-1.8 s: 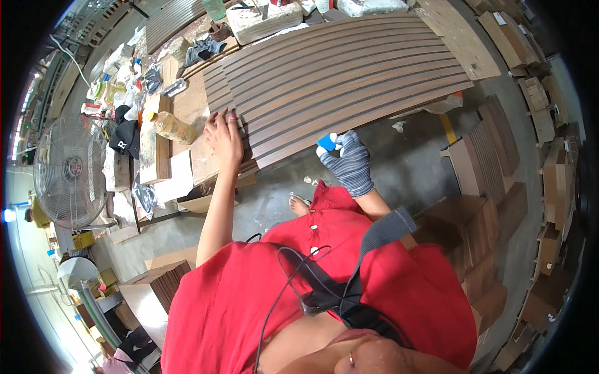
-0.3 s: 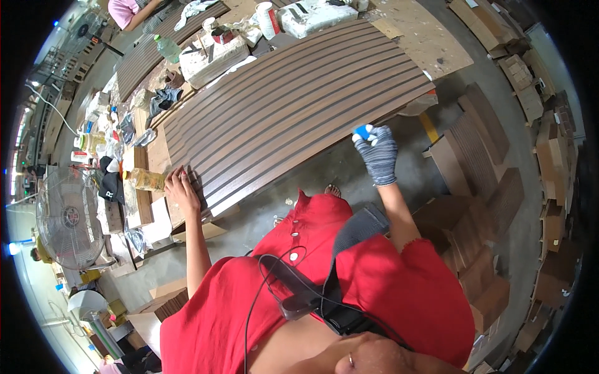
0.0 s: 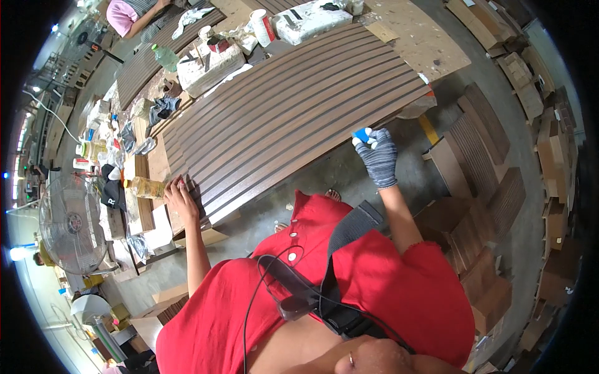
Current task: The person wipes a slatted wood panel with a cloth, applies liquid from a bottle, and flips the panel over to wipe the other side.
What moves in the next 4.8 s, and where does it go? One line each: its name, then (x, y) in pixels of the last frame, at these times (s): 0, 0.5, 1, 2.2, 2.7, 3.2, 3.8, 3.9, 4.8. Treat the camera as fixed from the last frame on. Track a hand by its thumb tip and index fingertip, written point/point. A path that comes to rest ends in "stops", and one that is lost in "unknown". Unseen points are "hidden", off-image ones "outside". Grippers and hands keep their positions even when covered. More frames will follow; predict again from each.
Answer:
small blue scraper: (361, 136) (407, 109) (435, 93) hidden (192, 187) (208, 224) (203, 211) (201, 210) (190, 200)
left hand: (180, 184)/(179, 176) (179, 184)/(179, 178) (177, 185)/(176, 180) (182, 226)/(184, 216) (223, 233)/(229, 219) (223, 236)/(228, 219) (222, 236)/(228, 218) (228, 231)/(234, 216) (266, 237)/(270, 239)
right hand: (357, 139)/(368, 131) (402, 111)/(413, 109) (432, 94)/(441, 96) (325, 72)/(311, 68) (194, 186)/(191, 184) (212, 220)/(204, 220) (207, 209)/(200, 207) (205, 208)/(197, 206) (195, 200)/(186, 195)

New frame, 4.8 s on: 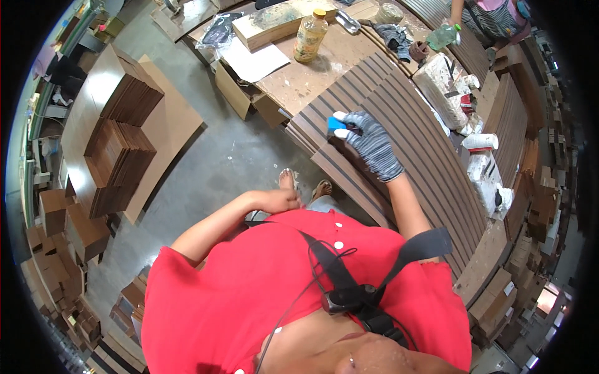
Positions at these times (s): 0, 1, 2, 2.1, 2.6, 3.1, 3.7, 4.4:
small blue scraper: (335, 124) (338, 126) (357, 103) (356, 108) (384, 77) (386, 75) (396, 67) (412, 91)
left hand: (300, 206)/(295, 207) (306, 161)/(314, 164) (307, 157)/(315, 155) (308, 160)/(315, 155) (307, 161)/(315, 155) (309, 162)/(315, 156) (308, 161)/(313, 157) (306, 156)/(310, 155)
right hand: (339, 133)/(339, 115) (343, 134)/(342, 120) (361, 110)/(361, 96) (360, 115)/(361, 101) (384, 81)/(386, 74) (386, 79)/(389, 72) (393, 68)/(395, 68) (409, 89)/(414, 91)

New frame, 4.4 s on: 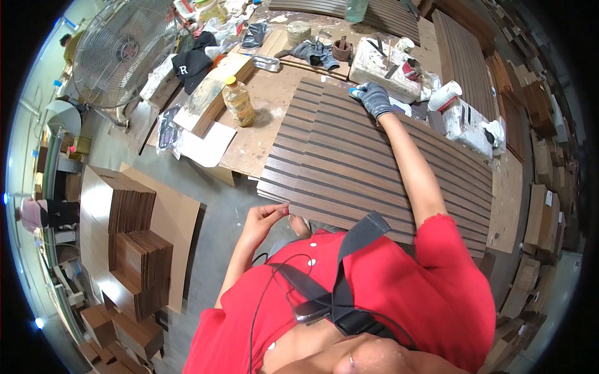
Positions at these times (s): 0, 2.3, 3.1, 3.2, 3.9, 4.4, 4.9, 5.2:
small blue scraper: (354, 93) (429, 125) (483, 158) (483, 156) (486, 162) (494, 171) (490, 196) (489, 201)
left hand: (283, 210)/(288, 206) (351, 245)/(368, 222) (344, 217)/(357, 206) (343, 216)/(356, 204) (332, 219)/(348, 200) stops
right hand: (350, 92)/(357, 91) (425, 121)/(429, 123) (477, 154)/(479, 157) (476, 152)/(478, 155) (482, 157)/(485, 158) (490, 165)/(489, 169) (485, 194)/(488, 194) (477, 209)/(477, 206)

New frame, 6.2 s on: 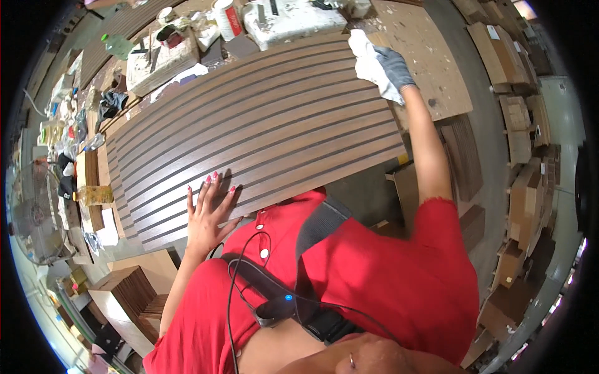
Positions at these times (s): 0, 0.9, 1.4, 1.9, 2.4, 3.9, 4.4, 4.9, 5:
white cloth: (372, 65) (411, 176) (378, 192) (372, 223) (234, 255) (155, 304) (121, 313) (127, 279) (114, 306)
left hand: (237, 220)/(232, 191) (236, 217)/(231, 188) (229, 211)/(236, 191) (228, 213)/(230, 190) (224, 211)/(229, 192) (140, 239)/(136, 228) (142, 239)/(140, 230) (140, 241)/(128, 228) (146, 241)/(140, 231)
right hand: (375, 57)/(372, 51) (418, 163)/(413, 151) (395, 154)/(398, 148) (411, 163)/(406, 155) (317, 171)/(317, 161) (238, 211)/(243, 204) (180, 231)/(172, 221) (157, 238)/(157, 232) (171, 238)/(162, 229)

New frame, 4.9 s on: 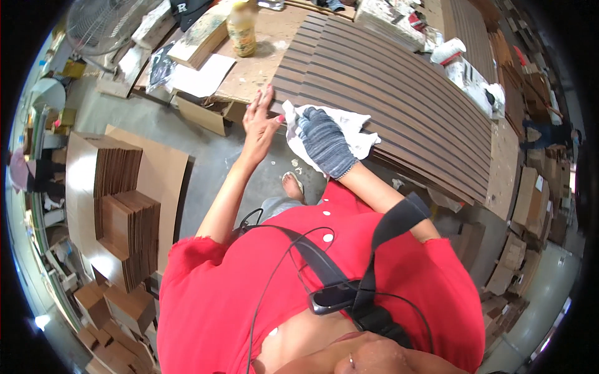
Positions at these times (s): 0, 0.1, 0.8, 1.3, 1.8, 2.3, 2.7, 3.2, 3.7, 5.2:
white cloth: (329, 133) (359, 145) (430, 183) (455, 197) (469, 199) (501, 161) (324, 96) (314, 91) (343, 45) (451, 101)
left hand: (280, 116)/(276, 92) (285, 122)/(287, 108) (287, 115)/(290, 106) (278, 114)/(282, 108) (284, 116)/(279, 104) (256, 129)/(260, 127) (290, 124)/(288, 125) (293, 129)/(296, 128) (293, 125)/(290, 131) (327, 104)/(328, 88)
right hand: (301, 131)/(302, 125) (336, 143)/(335, 128) (431, 179)/(430, 178) (462, 196)/(460, 197) (480, 194)/(478, 191) (512, 164)/(514, 157) (320, 88)/(311, 77) (295, 100)/(296, 92) (318, 43)/(315, 37) (443, 78)/(442, 81)

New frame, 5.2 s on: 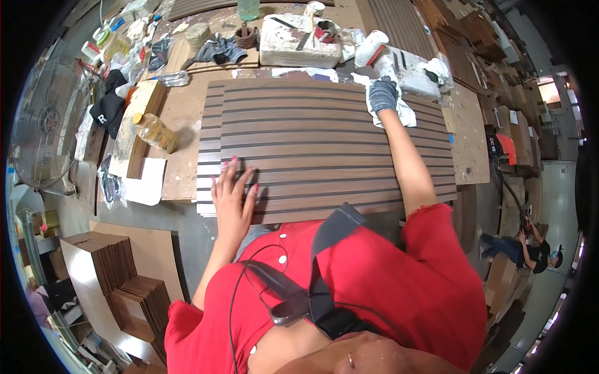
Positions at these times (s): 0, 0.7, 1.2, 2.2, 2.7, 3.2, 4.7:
white cloth: (391, 105) (431, 114) (425, 97) (347, 179) (404, 180) (424, 177) (450, 182)
left hand: (253, 188)/(249, 171) (243, 182)/(234, 163) (244, 183)/(234, 164) (247, 180)/(239, 160) (246, 181)/(236, 161) (236, 178)/(227, 160) (236, 176)/(225, 157)
right hand: (375, 84)/(376, 86) (434, 99)/(434, 100) (431, 86)/(431, 82) (344, 169)/(348, 166) (399, 182)/(404, 173) (421, 174)/(427, 172) (447, 190)/(454, 184)

